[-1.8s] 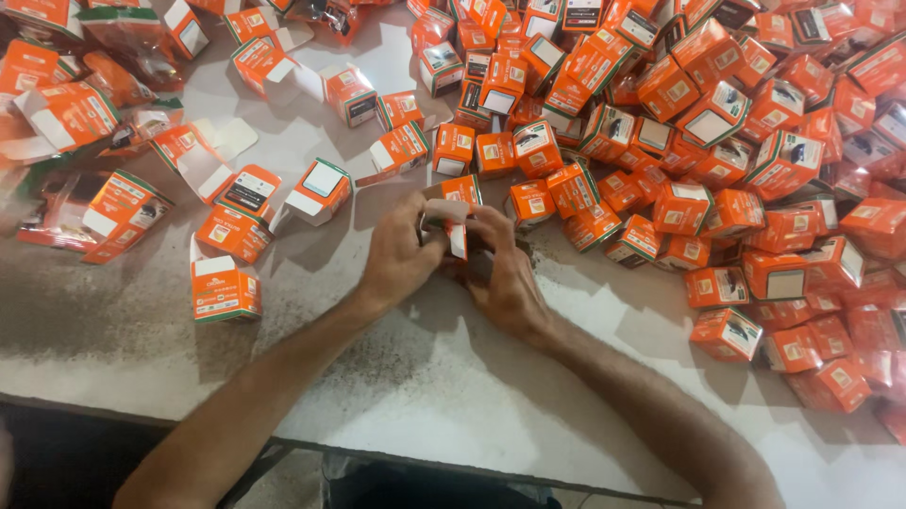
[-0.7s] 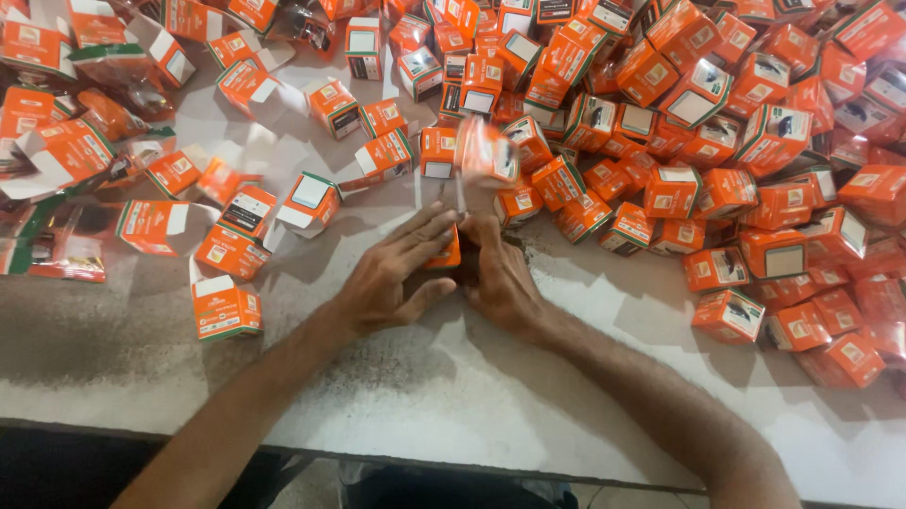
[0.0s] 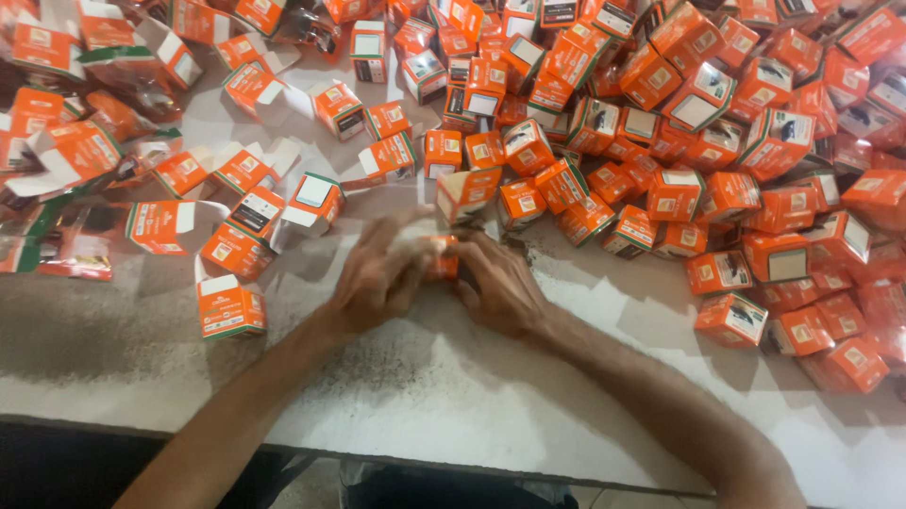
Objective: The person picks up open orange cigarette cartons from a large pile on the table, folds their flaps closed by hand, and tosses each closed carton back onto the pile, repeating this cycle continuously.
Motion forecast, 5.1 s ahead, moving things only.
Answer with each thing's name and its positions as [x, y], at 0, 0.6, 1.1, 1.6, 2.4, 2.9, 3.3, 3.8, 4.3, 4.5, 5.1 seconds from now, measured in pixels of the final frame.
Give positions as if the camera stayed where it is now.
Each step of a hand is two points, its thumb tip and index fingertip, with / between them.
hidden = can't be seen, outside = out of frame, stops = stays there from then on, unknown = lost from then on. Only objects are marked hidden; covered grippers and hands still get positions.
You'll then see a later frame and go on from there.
orange carton: [443, 257] [600, 99] hidden hidden hidden hidden hidden hidden hidden hidden hidden
orange carton: [469, 194] [488, 242] [476, 263] [468, 265] [471, 255] [458, 252] [461, 251] [473, 255] [468, 254] [522, 193] [597, 174]
orange carton: [313, 204] [313, 204] [313, 204] [313, 204] [313, 204] [313, 204] [313, 204] [313, 204] [313, 204] [362, 213] [477, 236]
orange and green plastic pouch: [130, 79] [130, 79] [175, 76] [344, 133] [472, 249] hidden hidden hidden hidden hidden hidden
left hand: [436, 255]/[440, 237] [498, 241]/[490, 210] [225, 102]/[163, 50] [336, 177]/[294, 121] [461, 251]/[454, 219] [462, 252]/[466, 234] [459, 245]/[467, 233] [462, 269]/[468, 240] [448, 284]/[457, 266] [393, 222]/[359, 184] [391, 262]/[412, 221]
right hand: [460, 284]/[456, 245] [489, 265]/[497, 203] [476, 292]/[477, 243] [458, 294]/[465, 246] [475, 286]/[470, 240] [478, 281]/[471, 244] [480, 277]/[470, 239] [479, 279]/[495, 245] [482, 280]/[476, 237] [505, 222]/[530, 190] [473, 266]/[482, 213]

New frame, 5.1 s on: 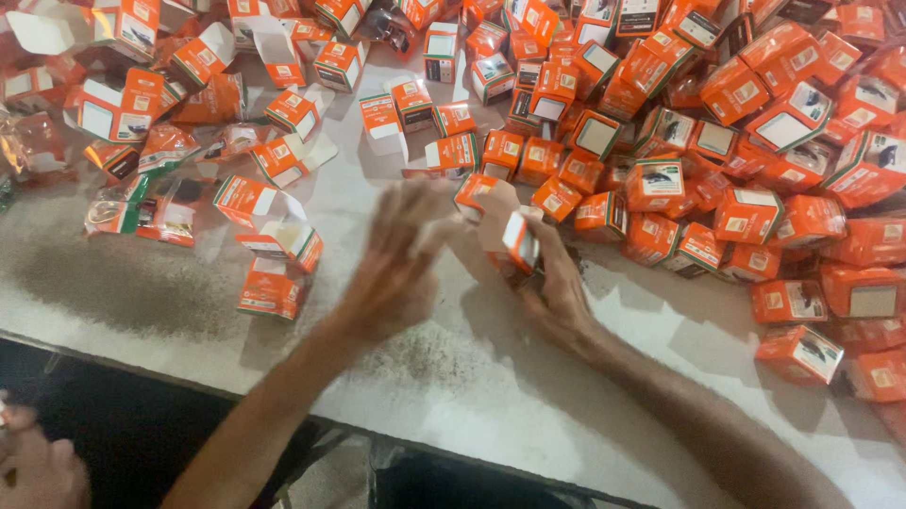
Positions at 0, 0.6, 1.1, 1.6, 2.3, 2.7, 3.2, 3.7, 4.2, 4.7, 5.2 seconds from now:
orange carton: [515, 240] [486, 274] [508, 283] [494, 275] [478, 260] [484, 267] [491, 269] [566, 190] [683, 98] stops
orange carton: [478, 194] [478, 194] [478, 194] [478, 194] [478, 194] [478, 194] [478, 194] [467, 193] [518, 264] [493, 276] [511, 281]
orange and green plastic pouch: [234, 141] [220, 104] [479, 292] [480, 277] hidden hidden hidden hidden hidden hidden hidden
orange and green plastic pouch: [146, 209] [146, 209] [146, 209] [146, 209] [146, 209] [146, 209] [146, 209] [146, 209] [146, 209] [137, 201] [492, 285]
left hand: [423, 259]/[449, 219] [273, 130]/[259, 110] [478, 319]/[460, 309] [481, 278]/[479, 262] [471, 276]/[481, 250] [468, 260]/[483, 238] [481, 280]/[481, 267] [443, 236]/[466, 185] [470, 312]/[490, 243] [208, 189]/[184, 190] [473, 308]/[470, 307]
right hand: [508, 271]/[523, 216] [482, 299]/[486, 247] [488, 299]/[487, 259] [495, 303]/[491, 258] [492, 295]/[487, 250] [496, 295]/[492, 259] [494, 294]/[510, 255] [556, 212]/[627, 180] [490, 290]/[514, 226] [481, 302]/[489, 251] [492, 302]/[491, 257]

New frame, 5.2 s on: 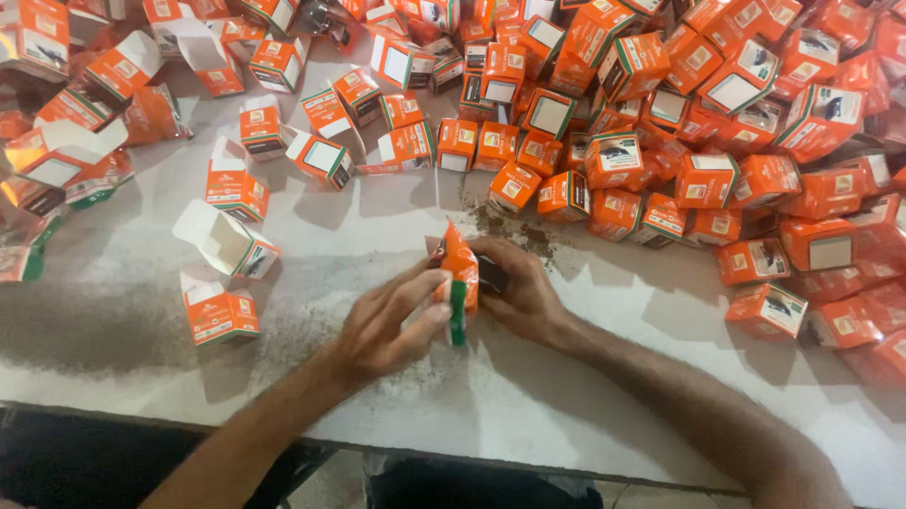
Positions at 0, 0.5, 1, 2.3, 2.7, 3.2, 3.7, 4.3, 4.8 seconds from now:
orange carton: [481, 271] [473, 274] [480, 276] [461, 272] [462, 261] [449, 261] [465, 260] [471, 268] [513, 198]
orange and green plastic pouch: [457, 280] [455, 270] [457, 271] [464, 269] [466, 256] hidden hidden hidden hidden
left hand: [447, 304]/[442, 304] [469, 299]/[458, 255] [458, 304]/[452, 263] [461, 271]/[421, 212] [455, 252]/[451, 246] [435, 249]/[448, 247] [457, 265]/[465, 240] [456, 293]/[456, 277] [355, 268]/[326, 225]
right hand: [469, 294]/[462, 248] [468, 295]/[467, 244] [474, 297]/[466, 247] [477, 294]/[471, 243] [480, 301]/[486, 225] [477, 289]/[457, 240] [480, 288]/[474, 256] [477, 291]/[486, 251] [495, 219]/[521, 174]

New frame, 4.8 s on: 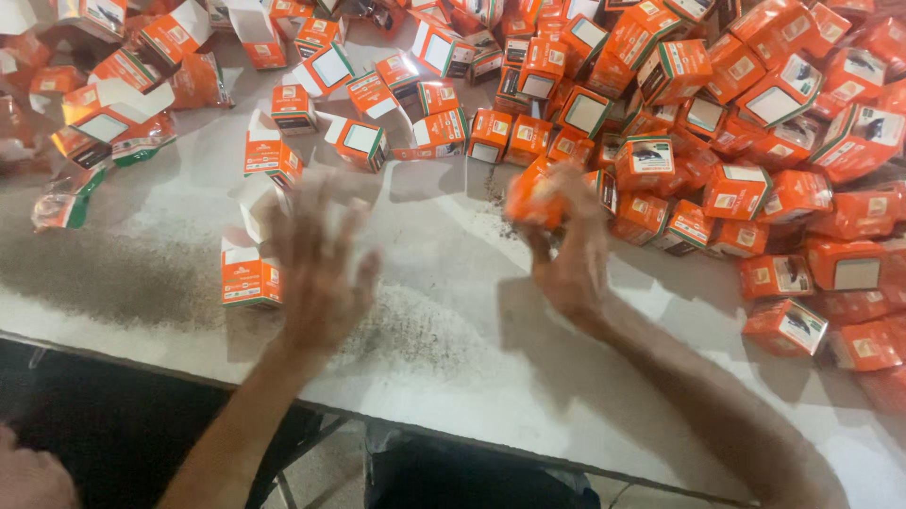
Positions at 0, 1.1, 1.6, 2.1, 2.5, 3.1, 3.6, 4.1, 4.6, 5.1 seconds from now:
orange carton: [538, 195] [580, 110] stops
orange carton: [265, 215] [461, 261] [466, 263] [477, 268] [468, 267] [462, 253] [456, 251] [463, 261] [474, 259] [475, 262]
orange and green plastic pouch: [142, 140] [162, 133] [302, 187] [454, 261] [445, 266] [458, 252] hidden hidden hidden hidden
left hand: [379, 249]/[357, 204] [210, 149]/[188, 102] [321, 217]/[291, 209] [452, 292]/[445, 251] [456, 268]/[445, 252] [448, 242]/[444, 227] [436, 241]/[441, 243] [453, 282]/[461, 250] [446, 282]/[448, 269] [455, 295]/[454, 278]
right hand: [519, 214]/[551, 171] [457, 287]/[461, 228] [467, 295]/[461, 249] [472, 294]/[464, 245] [470, 293]/[465, 245] [470, 293]/[476, 235] [471, 283]/[461, 250] [476, 282]/[486, 243] [472, 282]/[484, 240] [471, 285]/[471, 235]

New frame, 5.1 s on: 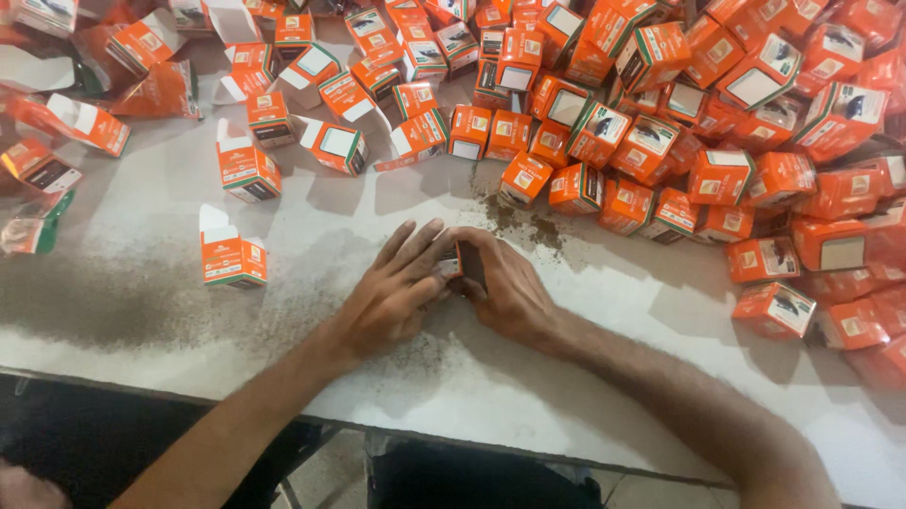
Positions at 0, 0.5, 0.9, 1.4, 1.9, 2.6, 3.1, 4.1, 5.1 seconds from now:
orange carton: [462, 264] [582, 63] stops
orange carton: [337, 147] [353, 140] [459, 241] [457, 251] [479, 260] [453, 251] [442, 248] [465, 254] [658, 96]
orange carton: [248, 168] [248, 168] [248, 168] [248, 168] [248, 168] [248, 168] [248, 168] [248, 168] [485, 220]
orange and green plastic pouch: [157, 92] [157, 92] [157, 92] [186, 83] [452, 249] [444, 246] hidden hidden hidden
left hand: [445, 297]/[442, 280] [337, 154]/[342, 107] [272, 134]/[287, 92] [206, 96]/[192, 69] [450, 279]/[454, 243] [437, 238]/[431, 219] [415, 230]/[430, 234] [450, 267]/[448, 255] [433, 272]/[451, 218]
right hand: [461, 285]/[457, 235] [467, 245]/[487, 189] [454, 273]/[463, 210] [449, 279]/[451, 231] [463, 281]/[454, 238] [463, 282]/[470, 223] [457, 279]/[450, 237] [470, 274]/[479, 230] [468, 253]/[480, 199]

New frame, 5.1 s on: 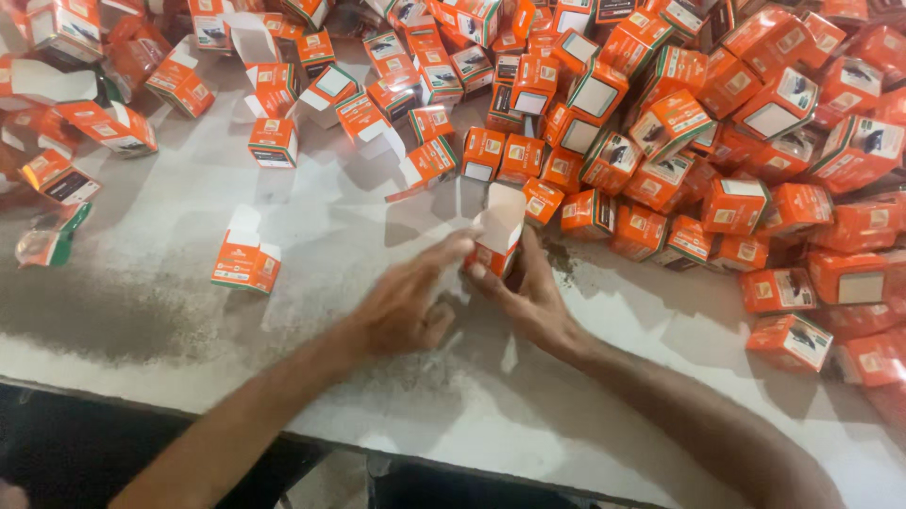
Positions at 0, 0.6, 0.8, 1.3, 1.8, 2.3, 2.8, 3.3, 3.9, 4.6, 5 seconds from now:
orange carton: [495, 243] [464, 275] [473, 276] [486, 281] [474, 270] [456, 260] [462, 262] [473, 258] [534, 191] [641, 125] [641, 125]
orange carton: [428, 163] [428, 163] [428, 163] [428, 163] [428, 163] [428, 163] [428, 163] [428, 163] [428, 163] [479, 269] [480, 253]
orange and green plastic pouch: hidden [337, 22] [299, 15] [464, 277] [460, 266] hidden hidden hidden hidden hidden hidden
left hand: [442, 294]/[463, 242] [361, 50]/[365, 3] [319, 26]/outside [451, 298]/[457, 264] [454, 251]/[426, 209] [444, 268]/[458, 240] [452, 255]/[466, 235] [462, 269]/[461, 258] [442, 240]/[436, 209] [431, 255]/[464, 216] [310, 2]/outside
right hand: [477, 275]/[491, 221] [467, 308]/[458, 251] [459, 299]/[465, 249] [475, 298]/[467, 253] [472, 300]/[465, 237] [476, 288]/[466, 243] [474, 291]/[476, 252] [482, 286]/[490, 236] [527, 208]/[563, 163] [495, 247]/[466, 245] [468, 286]/[470, 232]

